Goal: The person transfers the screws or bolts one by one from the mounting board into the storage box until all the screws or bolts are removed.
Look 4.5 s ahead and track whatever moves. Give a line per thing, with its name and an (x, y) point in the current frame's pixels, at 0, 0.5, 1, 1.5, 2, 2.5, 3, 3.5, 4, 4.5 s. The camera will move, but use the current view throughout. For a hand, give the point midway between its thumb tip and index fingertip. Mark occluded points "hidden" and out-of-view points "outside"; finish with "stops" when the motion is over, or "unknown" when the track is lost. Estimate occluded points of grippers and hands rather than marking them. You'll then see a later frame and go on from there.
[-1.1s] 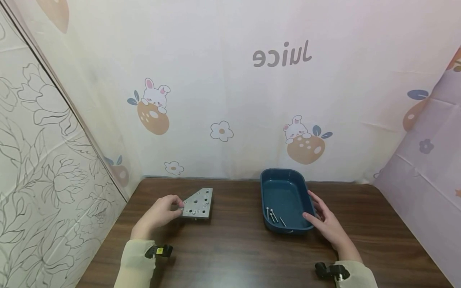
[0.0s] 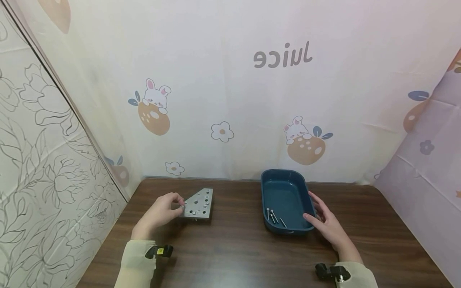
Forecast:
small silver screw: (184, 207) (184, 206) (183, 204) (186, 201) (191, 199) (199, 195) (208, 193) (220, 192) (235, 190) (252, 193)
left hand: (188, 208) (190, 208) (188, 205) (191, 202) (197, 200) (204, 195) (214, 193) (227, 191) (242, 190) (260, 192)

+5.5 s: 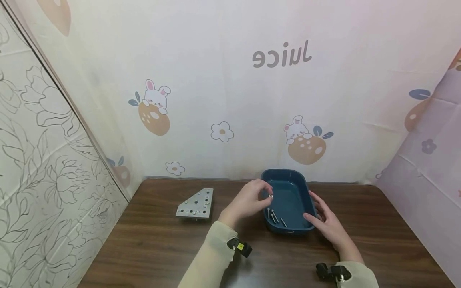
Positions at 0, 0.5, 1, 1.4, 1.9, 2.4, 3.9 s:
small silver screw: (271, 198) (277, 204) (283, 210) (284, 211) (286, 222) stops
left hand: (279, 198) (286, 205) (291, 209) (293, 210) (291, 209) (291, 208) (251, 210)

